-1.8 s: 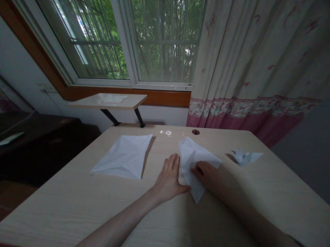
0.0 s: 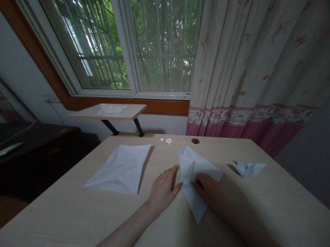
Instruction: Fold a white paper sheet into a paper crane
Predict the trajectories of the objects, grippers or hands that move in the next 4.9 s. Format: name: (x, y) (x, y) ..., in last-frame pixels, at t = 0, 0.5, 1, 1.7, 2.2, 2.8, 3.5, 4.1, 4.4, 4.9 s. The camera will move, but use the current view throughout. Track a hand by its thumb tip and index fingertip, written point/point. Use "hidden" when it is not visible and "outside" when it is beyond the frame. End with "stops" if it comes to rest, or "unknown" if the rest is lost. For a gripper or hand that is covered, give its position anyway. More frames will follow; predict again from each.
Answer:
white origami paper sheet: (195, 176) (194, 175) (194, 175) (194, 175) (195, 176) (194, 175) (191, 174) (189, 173) stops
left hand: (180, 183)/(179, 167) (178, 184)/(179, 167) (182, 194)/(179, 168) (191, 223)/(180, 174) (191, 215)/(181, 168) (183, 189)/(187, 171) (182, 188)/(183, 182) (186, 196)/(192, 194) (186, 193)/(190, 190) (188, 195)/(185, 179)
right hand: (196, 182)/(196, 187) (196, 183)/(197, 188) (196, 183)/(195, 186) (196, 182)/(196, 185) (196, 182)/(196, 186) (198, 181)/(197, 186) (199, 181)/(193, 177) (199, 183)/(190, 176) (199, 183)/(191, 176) (201, 182)/(192, 178)

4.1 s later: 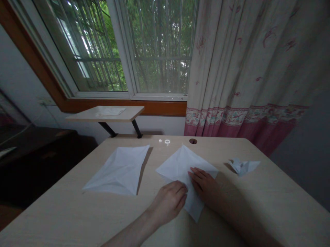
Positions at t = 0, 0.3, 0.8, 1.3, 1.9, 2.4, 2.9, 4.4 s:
left hand: (184, 195)/(190, 192) (184, 192)/(188, 189) (186, 194)/(183, 179) (188, 200)/(182, 177) (184, 193)/(183, 184) (179, 185)/(182, 183) (180, 186)/(183, 185) (176, 186)/(179, 185)
right hand: (197, 182)/(188, 175) (197, 182)/(189, 176) (199, 181)/(190, 177) (197, 184)/(189, 181) (197, 193)/(190, 183) (201, 177)/(199, 180) (203, 175)/(201, 175) (203, 174)/(198, 168)

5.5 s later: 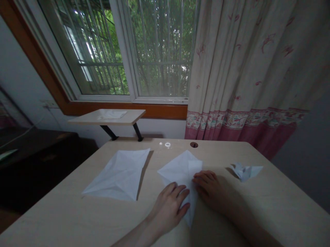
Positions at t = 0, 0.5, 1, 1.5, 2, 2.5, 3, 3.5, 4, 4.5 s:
left hand: (188, 206)/(191, 193) (187, 209)/(192, 190) (187, 209)/(191, 189) (186, 207)/(189, 188) (186, 206)/(190, 188) (184, 199)/(190, 187) stops
right hand: (200, 186)/(193, 183) (200, 185)/(194, 181) (201, 182)/(195, 179) (201, 181)/(200, 182) (201, 180)/(200, 182) unknown

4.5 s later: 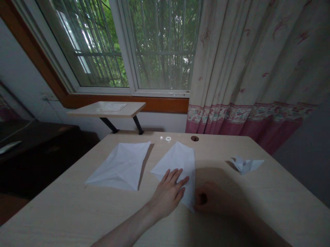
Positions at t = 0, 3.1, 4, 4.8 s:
left hand: (182, 189)/(189, 179) (185, 190)/(193, 182) (187, 196)/(193, 191) (187, 196)/(190, 185)
right hand: (199, 208)/(202, 209) (200, 175)/(202, 180) (207, 177)/(197, 177) (205, 180)/(194, 176)

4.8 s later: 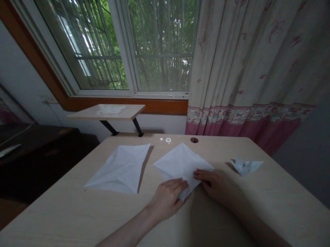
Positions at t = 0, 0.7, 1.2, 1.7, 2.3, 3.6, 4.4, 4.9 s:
white origami paper sheet: (183, 167) (182, 164) (182, 166) (182, 168) (181, 171) (190, 175) (192, 176) (195, 177)
left hand: (187, 198)/(190, 187) (178, 181)/(181, 179) (170, 175)/(171, 167) (180, 194)/(189, 189) (181, 187)/(187, 183) (185, 187)/(186, 179) (183, 190)/(187, 177) (184, 193)/(188, 175)
right hand: (205, 182)/(194, 178) (200, 181)/(192, 179) (201, 178)/(199, 183) (199, 178)/(198, 183) (198, 182)/(194, 183) (199, 185)/(195, 186) (198, 183)/(194, 184) (196, 183)/(199, 189)

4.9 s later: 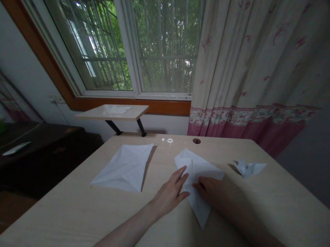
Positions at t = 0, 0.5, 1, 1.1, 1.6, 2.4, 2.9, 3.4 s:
left hand: (187, 193)/(190, 175) (183, 185)/(188, 174) (182, 185)/(186, 172) (183, 186)/(186, 171) (186, 197)/(184, 169) (192, 213)/(182, 171) (195, 222)/(183, 173) (199, 233)/(185, 176)

